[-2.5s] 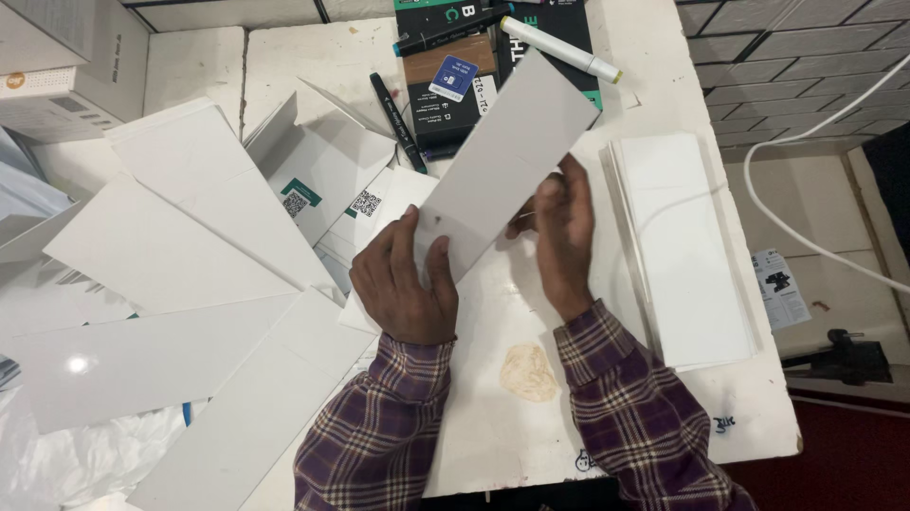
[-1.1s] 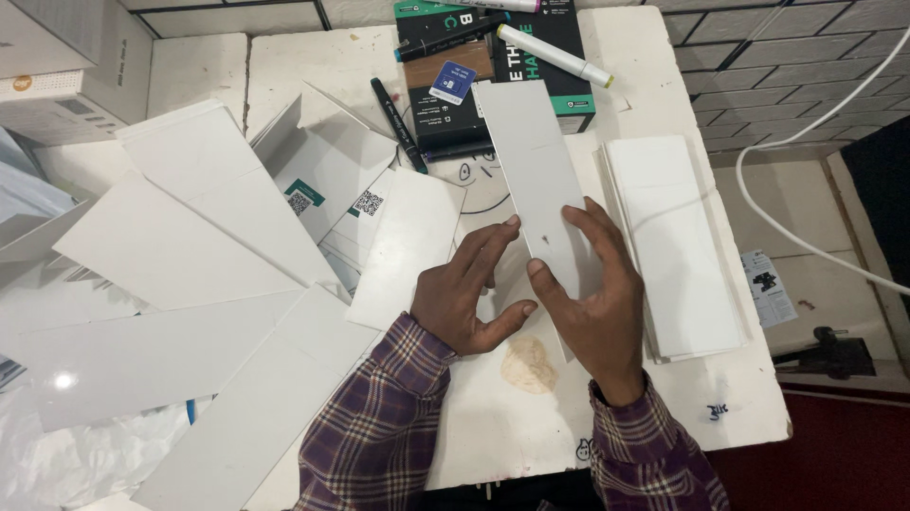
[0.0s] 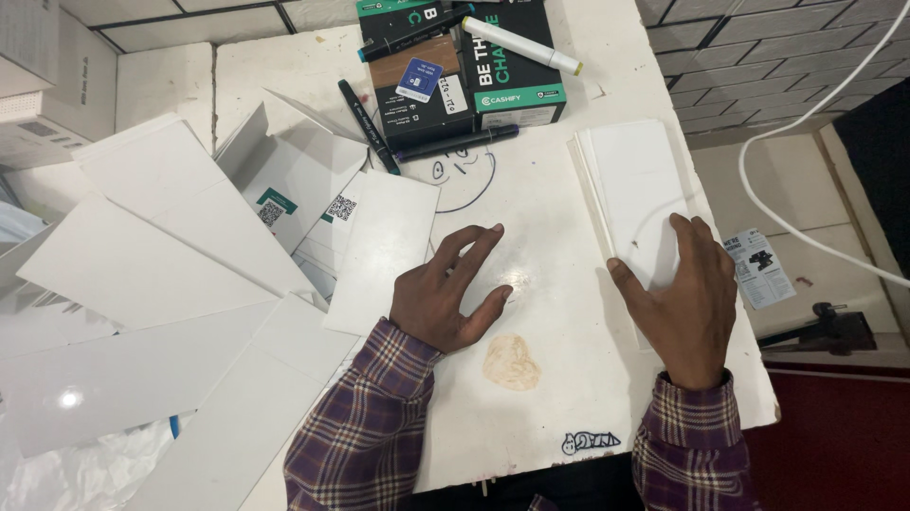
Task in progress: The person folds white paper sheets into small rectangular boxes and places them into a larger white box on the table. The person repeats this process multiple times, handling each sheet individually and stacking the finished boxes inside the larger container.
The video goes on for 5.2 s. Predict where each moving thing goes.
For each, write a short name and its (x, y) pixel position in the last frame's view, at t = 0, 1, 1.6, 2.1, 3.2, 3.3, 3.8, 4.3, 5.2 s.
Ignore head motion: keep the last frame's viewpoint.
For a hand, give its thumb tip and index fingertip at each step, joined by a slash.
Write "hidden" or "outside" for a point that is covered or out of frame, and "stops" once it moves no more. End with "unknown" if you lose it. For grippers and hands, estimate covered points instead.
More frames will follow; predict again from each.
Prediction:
short white card: (382, 253) (366, 248) (398, 254) (420, 271) (433, 201) (427, 198) (454, 207) (565, 195) (641, 203)
left hand: (504, 290)/(495, 229) (421, 239)/(388, 205) (435, 239)/(423, 195) (465, 251)/(477, 230) (422, 240)/(387, 200) (417, 245)/(384, 206) (446, 258)/(424, 213) (472, 255)/(456, 208) (484, 260)/(465, 213)
right hand: (613, 270)/(676, 223) (597, 261)/(659, 197) (459, 277)/(455, 243) (501, 237)/(509, 220) (508, 259)/(512, 214) (495, 262)/(529, 198) (465, 290)/(498, 214) (555, 257)/(597, 204) (614, 246)/(664, 202)

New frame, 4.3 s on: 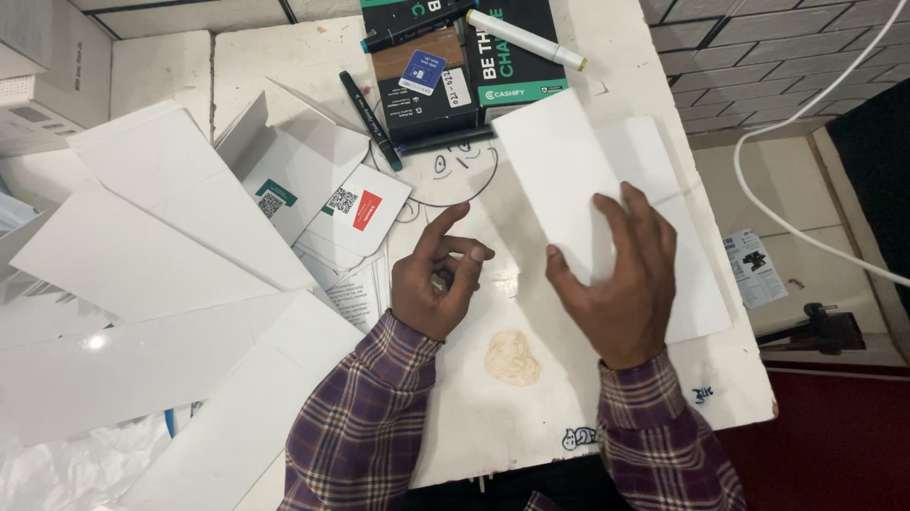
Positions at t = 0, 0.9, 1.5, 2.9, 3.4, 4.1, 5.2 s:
short white card: (572, 192) (645, 202) stops
left hand: (476, 251)/(460, 204) (488, 257)/(469, 208) (481, 252)/(465, 212) (432, 233)/(419, 200) (431, 235)/(426, 205) (382, 299)/(330, 257) (385, 323)/(379, 296)
right hand: (559, 254)/(603, 202) (617, 245)/(669, 201) (490, 246)/(486, 210) (421, 233)/(415, 217) (419, 241)/(420, 230) (418, 235)/(417, 183) (401, 268)/(386, 228)

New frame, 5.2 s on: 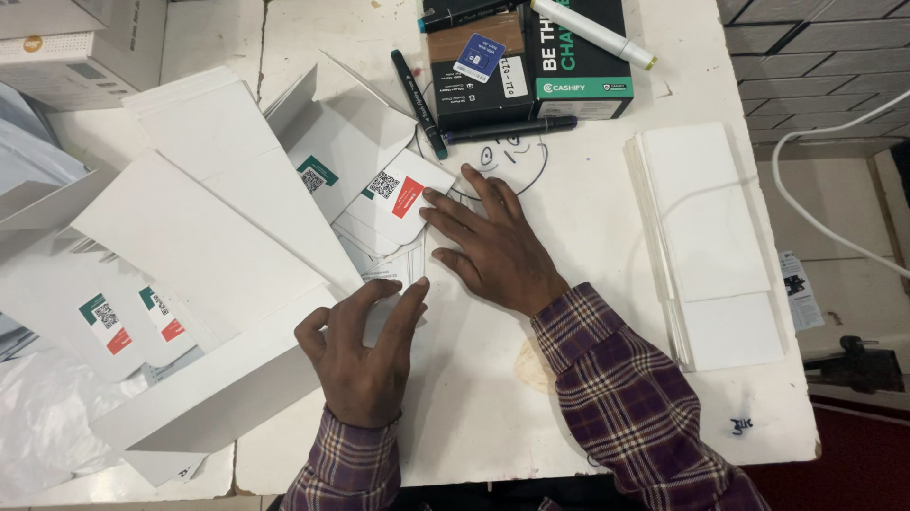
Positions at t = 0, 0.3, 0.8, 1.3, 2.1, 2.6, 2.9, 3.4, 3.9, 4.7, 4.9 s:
long white card: (267, 372) (327, 324) (415, 221) (473, 196) (501, 184) (474, 203) (457, 214) (473, 235) (467, 235) stops
left hand: (417, 310)/(416, 282) (441, 259)/(443, 238) (413, 179)/(418, 153) (444, 192)/(426, 181) (443, 224)/(448, 192) (456, 227)/(460, 180) (410, 211)/(470, 167) (469, 220)/(418, 147) (447, 207)/(422, 157) (421, 189)/(420, 157) (420, 188)/(419, 156)
right hand: (436, 256)/(425, 213) (452, 229)/(439, 210) (488, 190)/(477, 197) (571, 166)/(549, 198) (546, 157)/(596, 123) (513, 174)/(541, 133) (480, 192)/(499, 155) (541, 168)/(513, 157) (502, 183)/(523, 144) (482, 196)/(484, 178) (460, 218)/(471, 182)

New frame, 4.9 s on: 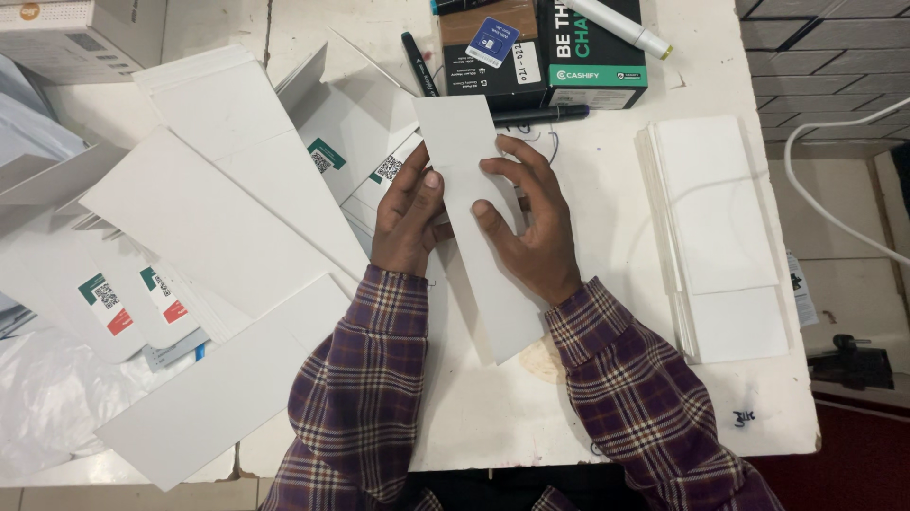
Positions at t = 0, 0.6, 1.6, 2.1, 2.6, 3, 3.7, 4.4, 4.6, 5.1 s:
long white card: (481, 230) (481, 226) (622, 237) (735, 241) (727, 238) stops
long white card: (235, 379) (235, 379) (235, 379) (235, 379) (235, 379) (235, 379) (235, 379) (239, 387) (257, 412) (288, 407)
left hand: (433, 173)/(432, 141) (435, 174)/(450, 161) (445, 175)/(471, 159) (460, 182)/(473, 161) (466, 184)/(477, 165) (472, 193)/(476, 167) (488, 203)/(464, 149) (334, 303)/(273, 243) (331, 379)/(241, 273) (346, 350)/(258, 307)
right hand: (475, 205)/(487, 169) (461, 221)/(486, 160) (583, 249)/(611, 187) (686, 239)/(718, 190) (673, 239)/(706, 186) (594, 262)/(607, 216) (492, 204)/(504, 158) (460, 224)/(475, 159) (460, 224)/(473, 161) (463, 223)/(470, 171)

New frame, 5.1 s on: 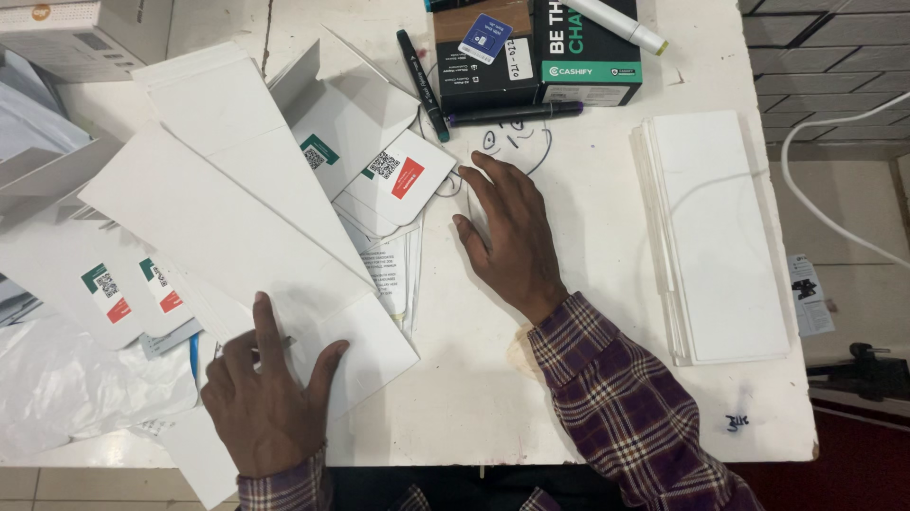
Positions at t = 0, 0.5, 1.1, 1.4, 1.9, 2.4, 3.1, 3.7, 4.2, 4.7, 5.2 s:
long white card: (287, 400) (338, 416) (339, 432) (372, 382) (451, 242) (480, 215) (487, 223) (489, 226) (489, 227) (495, 230) (503, 225)
left hand: (342, 344)/(257, 301) (383, 374)/(339, 335) (409, 394)/(364, 346) (431, 323)/(396, 290) (405, 217)/(404, 187) (443, 164)/(439, 145) (431, 177)/(454, 188) (434, 179)/(460, 193) (435, 181)/(462, 202) (444, 183)/(482, 162) (469, 190)/(492, 162)
right hand: (459, 221)/(465, 170) (463, 217)/(467, 174) (468, 214)/(472, 175) (475, 208)/(478, 176) (498, 189)/(496, 164) (538, 167)/(505, 166) (521, 174)/(506, 196) (524, 180)/(520, 215) (533, 186)/(530, 157) (529, 188)/(522, 161) (526, 187)/(517, 178)

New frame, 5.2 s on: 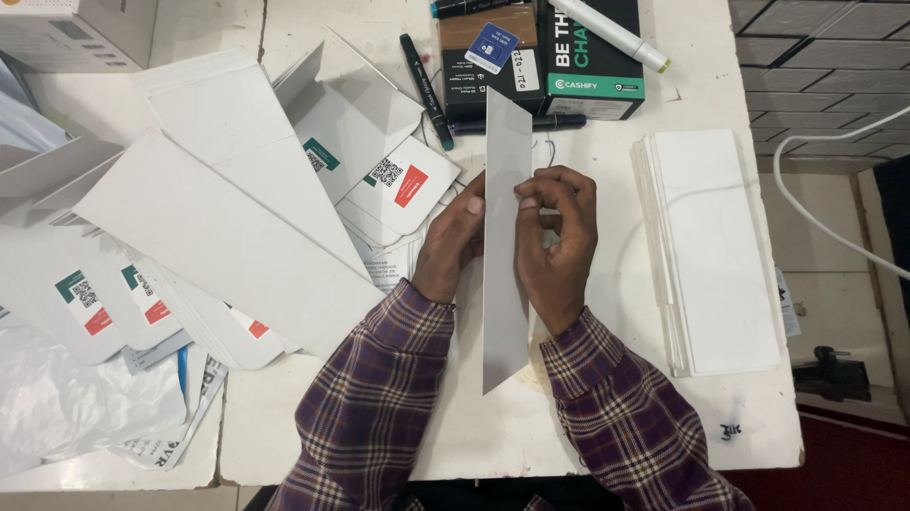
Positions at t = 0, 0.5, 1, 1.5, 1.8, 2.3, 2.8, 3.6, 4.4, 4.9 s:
long white card: (508, 238) (507, 231) (505, 217) (526, 206) (666, 201) (719, 241) stops
left hand: (472, 202)/(492, 172) (499, 205)/(466, 142) (485, 198)/(465, 154) (493, 206)/(480, 155) (491, 201)/(492, 157) (496, 203)/(503, 168) (498, 205)/(506, 171) (501, 212)/(504, 182) (500, 208)/(492, 192) (498, 209)/(491, 192)
right hand: (529, 200)/(520, 190) (547, 226)/(512, 188) (525, 214)/(570, 161) (504, 263)/(526, 213) (629, 242)/(662, 202) (686, 247)/(718, 218) (676, 246)/(707, 223) (619, 253)/(643, 216) (294, 335)/(303, 223) (308, 313)/(305, 235)

